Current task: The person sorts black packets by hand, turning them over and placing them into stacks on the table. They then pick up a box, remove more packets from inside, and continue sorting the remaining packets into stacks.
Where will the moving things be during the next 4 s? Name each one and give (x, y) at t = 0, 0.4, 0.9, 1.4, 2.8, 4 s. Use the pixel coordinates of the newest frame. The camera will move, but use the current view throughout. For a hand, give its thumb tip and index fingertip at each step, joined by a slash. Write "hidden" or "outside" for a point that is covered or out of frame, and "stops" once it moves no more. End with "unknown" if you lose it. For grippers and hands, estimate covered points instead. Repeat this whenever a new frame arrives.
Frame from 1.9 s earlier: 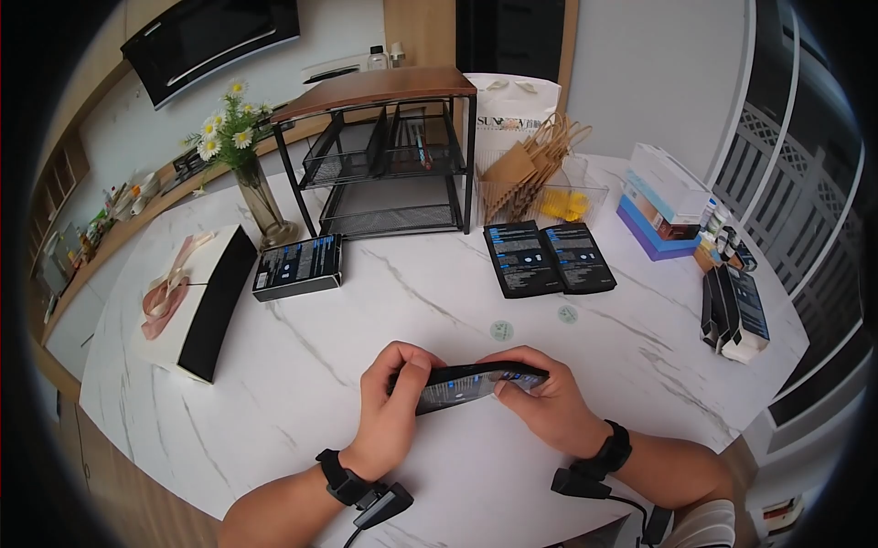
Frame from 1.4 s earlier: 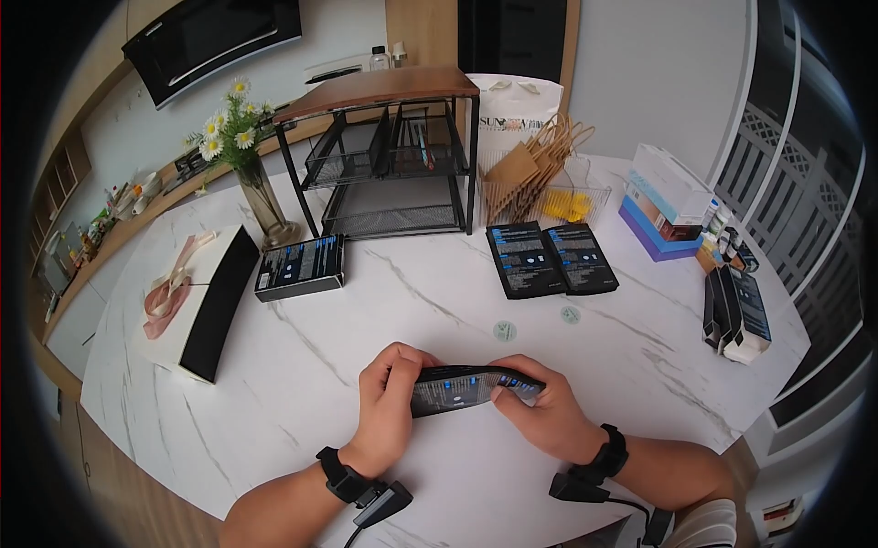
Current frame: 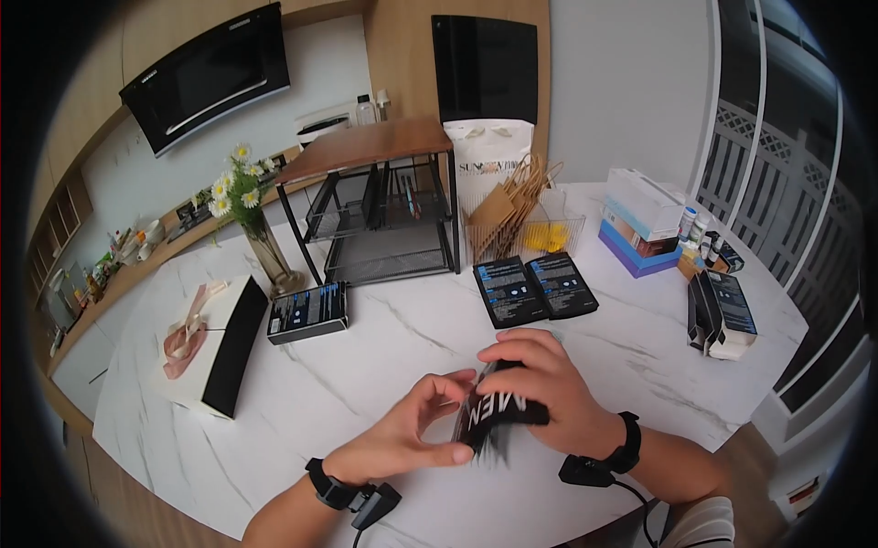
stack of black packets: (497, 404) (485, 421) (489, 419) (490, 424) stops
left hand: (467, 455)/(474, 404) (505, 487)/(472, 374) (515, 474)/(477, 381) stops
right hand: (508, 408)/(488, 390) (499, 441)/(472, 439) (520, 459)/(471, 360) (485, 480)/(454, 384) (477, 486)/(458, 389) (476, 479)/(458, 394)

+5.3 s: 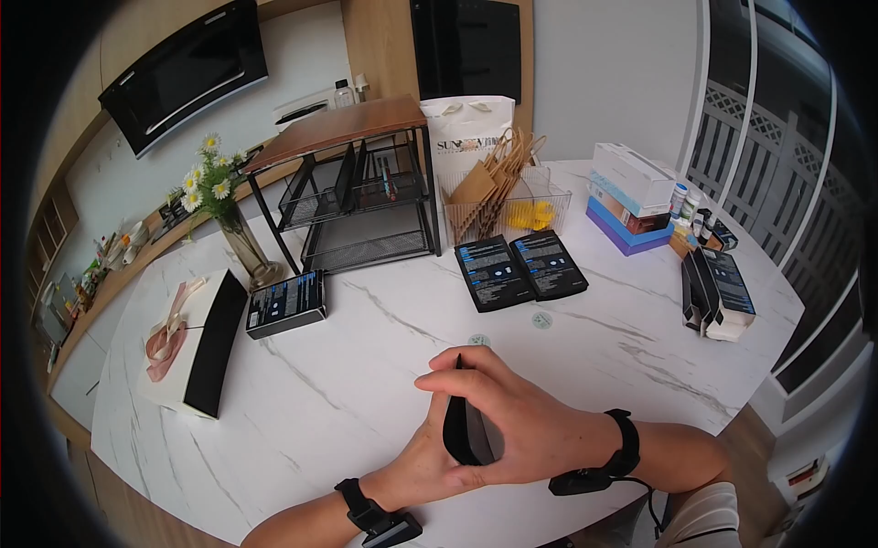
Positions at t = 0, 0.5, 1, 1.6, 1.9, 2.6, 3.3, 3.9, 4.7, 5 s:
stack of black packets: (468, 423) (468, 425) (428, 438) (422, 389) (437, 387) (480, 400) (462, 417) (462, 417) (497, 388) (499, 398)
black carton with blue print: (724, 285) (724, 285) (724, 285) (724, 285) (724, 285) (724, 285) (714, 282) (515, 389) (288, 393) (288, 393)
left hand: (501, 479)/(465, 377) (495, 486)/(476, 381) (445, 484)/(452, 411) (418, 397)/(407, 371) (416, 399)/(405, 378) (433, 416)/(414, 392) (399, 389)/(384, 368) (357, 348)/(383, 361) (283, 379)/(264, 355) (452, 434)/(421, 369)
right hand: (456, 478)/(425, 379) (517, 460)/(443, 381) (475, 405)/(462, 385) (483, 369)/(478, 351) (479, 377)/(478, 357) (505, 364)/(507, 346) (704, 292)/(740, 262) (559, 432)/(545, 333) (514, 391)/(489, 340) (530, 405)/(523, 369)

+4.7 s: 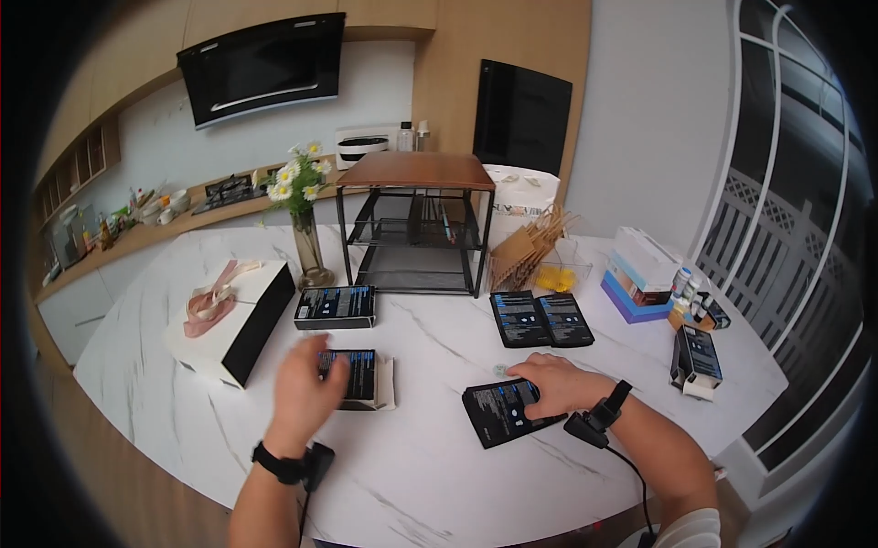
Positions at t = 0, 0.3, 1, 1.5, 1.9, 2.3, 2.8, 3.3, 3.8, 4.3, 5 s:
stack of black packets: (510, 410) (511, 419) (493, 405) (495, 408) (493, 410) (495, 411) (521, 389) (529, 382) (515, 396) (515, 403) (520, 405)
black carton with blue print: (343, 379) (343, 379) (343, 379) (343, 379) (339, 374) (340, 377) (379, 393) (454, 385) (426, 393) (427, 382) (439, 384)
left hand: (339, 363)/(325, 339) (478, 431)/(464, 374) (466, 411)/(461, 388) (467, 414)/(467, 388) (379, 394)/(380, 361) (373, 424)/(367, 351) (410, 438)/(409, 360) (489, 429)/(486, 347) (470, 437)/(479, 394) (463, 427)/(488, 368) (481, 439)/(508, 382)
right hand: (526, 411)/(511, 369) (537, 425)/(534, 397) (527, 413)/(523, 382) (511, 420)/(505, 400) (517, 415)/(511, 392) (522, 414)/(514, 395) (548, 391)/(533, 382) (553, 384)/(540, 375) (539, 394)/(524, 384) (536, 401)/(529, 384) (539, 409)/(529, 390)

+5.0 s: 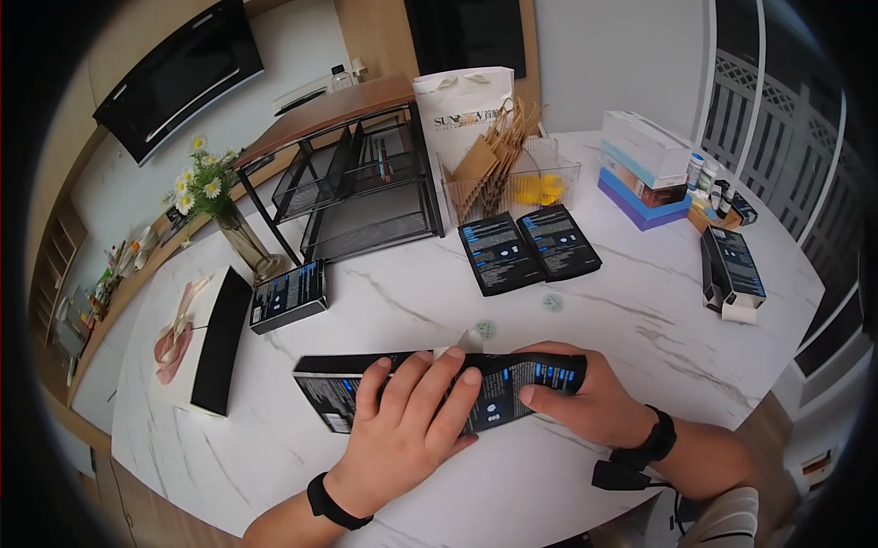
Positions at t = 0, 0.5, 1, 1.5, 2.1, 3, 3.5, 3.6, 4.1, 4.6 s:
stack of black packets: (503, 388) (509, 372) (530, 353) hidden hidden hidden hidden hidden (454, 355) (463, 385)
black carton with blue print: (377, 390) (405, 377) (441, 372) (445, 370) (451, 366) (461, 372) (409, 336) (440, 379) (453, 378) (461, 392)
left hand: (461, 436)/(466, 375) (362, 344)/(360, 334) (383, 353)/(376, 335) (401, 375)/(386, 340) (420, 383)/(402, 366) (444, 408)/(416, 374) (434, 397)/(427, 359) (448, 409)/(441, 375) (454, 415)/(438, 362) (394, 441)/(418, 363)
right hand: (526, 395)/(511, 366) (514, 385)/(496, 362) (521, 379)/(532, 325) (517, 384)/(531, 328) (524, 379)/(532, 335) (511, 391)/(516, 348) (516, 384)/(527, 322) (505, 401)/(512, 334) (501, 406)/(505, 354) (518, 406)/(531, 347)

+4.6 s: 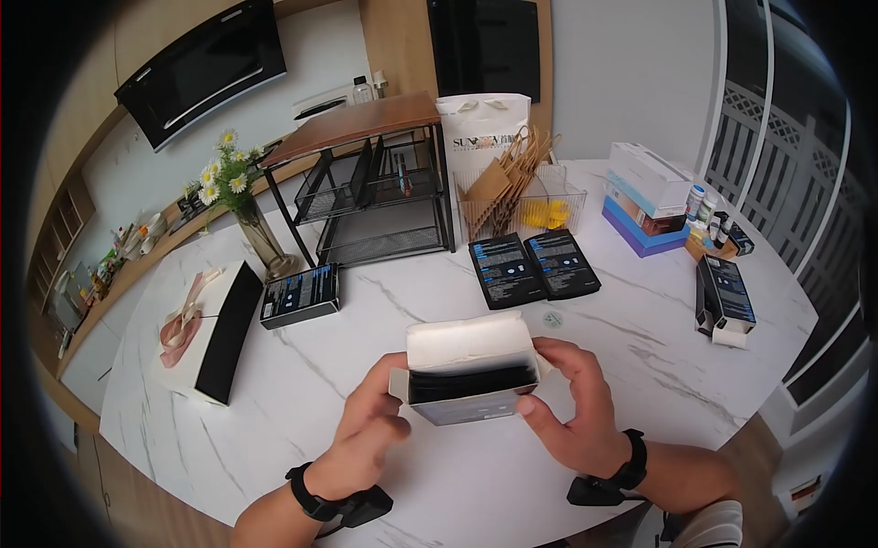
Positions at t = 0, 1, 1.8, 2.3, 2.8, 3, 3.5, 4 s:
left hand: (405, 431)/(432, 360) (444, 424)/(427, 389) (436, 415)/(440, 380) (442, 421)/(455, 377) (441, 423)/(451, 378) (446, 418)/(456, 380) (443, 409)/(452, 372) unknown
right hand: (520, 405)/(534, 352) (528, 410)/(538, 343) (523, 418)/(527, 360) (517, 421)/(533, 345) (515, 424)/(527, 355) (517, 420)/(524, 355) (528, 413)/(545, 339) (526, 413)/(531, 352)

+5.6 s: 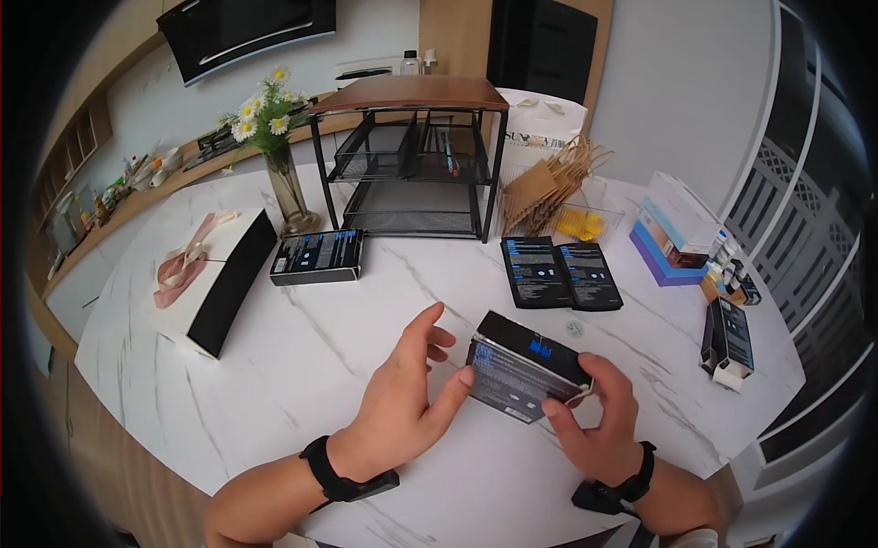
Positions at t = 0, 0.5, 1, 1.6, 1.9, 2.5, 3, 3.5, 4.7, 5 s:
black carton with blue print: (528, 369) (520, 337) (318, 237) stops
stack of black packets: (535, 271) (535, 271) (535, 271) (535, 271) (535, 271) (531, 270) (534, 260) (456, 328) (459, 337) (463, 335)
left hand: (471, 380)/(437, 306) (494, 389)/(483, 377) (274, 250)/(286, 261) (278, 269)/(263, 266) (372, 325)/(361, 307) (403, 348)/(409, 343) (408, 355)/(412, 346) (425, 342)/(443, 374) (452, 374)/(436, 314) (455, 369)/(437, 311)
right hand: (544, 412)/(574, 363) (586, 352)/(596, 344) (536, 390)/(535, 376) (531, 397)/(527, 386) (525, 401)/(522, 391) (511, 312)/(529, 270) (521, 293)/(523, 280) (478, 385)/(461, 344) (473, 380)/(501, 317) (476, 374)/(504, 314)

